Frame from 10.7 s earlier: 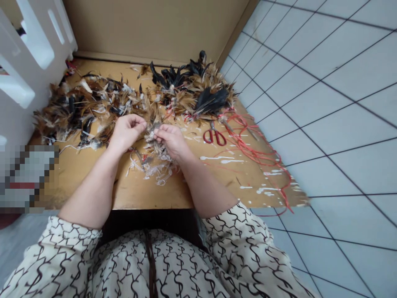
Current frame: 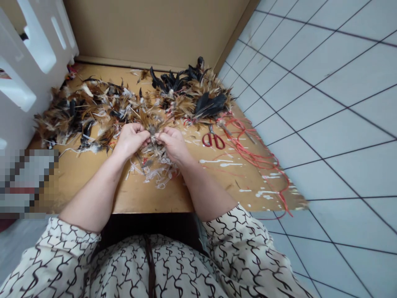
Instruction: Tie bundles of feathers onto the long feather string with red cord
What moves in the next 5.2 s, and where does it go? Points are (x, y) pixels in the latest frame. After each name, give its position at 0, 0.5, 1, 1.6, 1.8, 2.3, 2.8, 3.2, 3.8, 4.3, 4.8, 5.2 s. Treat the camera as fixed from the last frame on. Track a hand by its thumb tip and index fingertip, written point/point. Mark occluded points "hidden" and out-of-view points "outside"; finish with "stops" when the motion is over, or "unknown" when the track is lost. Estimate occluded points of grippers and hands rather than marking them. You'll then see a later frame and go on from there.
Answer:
small brown feather bundle: (153, 132) (155, 132) (154, 132) (153, 133) (154, 132) (158, 133) (162, 132) (160, 131) (161, 132) (164, 131) (163, 131) (161, 130)
left hand: (148, 136)/(147, 137) (150, 135)/(148, 136) (149, 138)/(147, 136) (145, 135)/(143, 135) (150, 133)/(146, 134) (159, 138)/(151, 139) (155, 141)/(155, 141) (159, 139)/(153, 138) (153, 142)/(154, 143) (154, 143)/(156, 142) (155, 156)/(146, 158) (157, 142)/(151, 139)
right hand: (154, 134)/(160, 138) (155, 136)/(158, 137) (147, 135)/(156, 139) (145, 138)/(152, 140) (148, 133)/(156, 140) (152, 129)/(157, 132) (155, 128)/(160, 132) (156, 134)/(161, 135) (153, 131)/(157, 132) (158, 126)/(161, 129) (157, 128)/(159, 128) (152, 132)/(156, 133)

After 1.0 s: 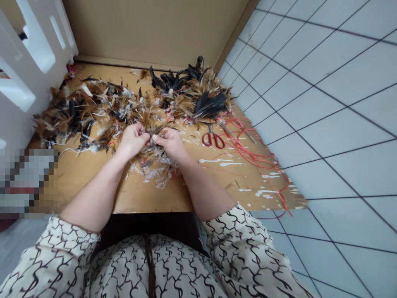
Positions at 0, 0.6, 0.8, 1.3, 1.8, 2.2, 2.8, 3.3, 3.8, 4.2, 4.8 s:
small brown feather bundle: (154, 132) (153, 133) (154, 131) (157, 133) (161, 132) (160, 131) (161, 131) (164, 131) (162, 131) (161, 129) (151, 133)
left hand: (148, 138)/(146, 136) (144, 135)/(143, 135) (150, 133)/(145, 134) (159, 137)/(151, 139) (155, 141)/(155, 141) (159, 139)/(153, 138) (152, 142)/(153, 142) (154, 143)/(156, 142) (155, 156)/(146, 158) (157, 141)/(151, 138) (147, 139)/(144, 143)
right hand: (146, 135)/(155, 138) (145, 137)/(151, 140) (148, 132)/(155, 140) (152, 129)/(157, 131) (155, 127)/(160, 131) (156, 134)/(161, 134) (153, 131)/(157, 131) (158, 126)/(161, 129) (156, 128)/(159, 128) (151, 132)/(156, 133) (152, 139)/(157, 140)

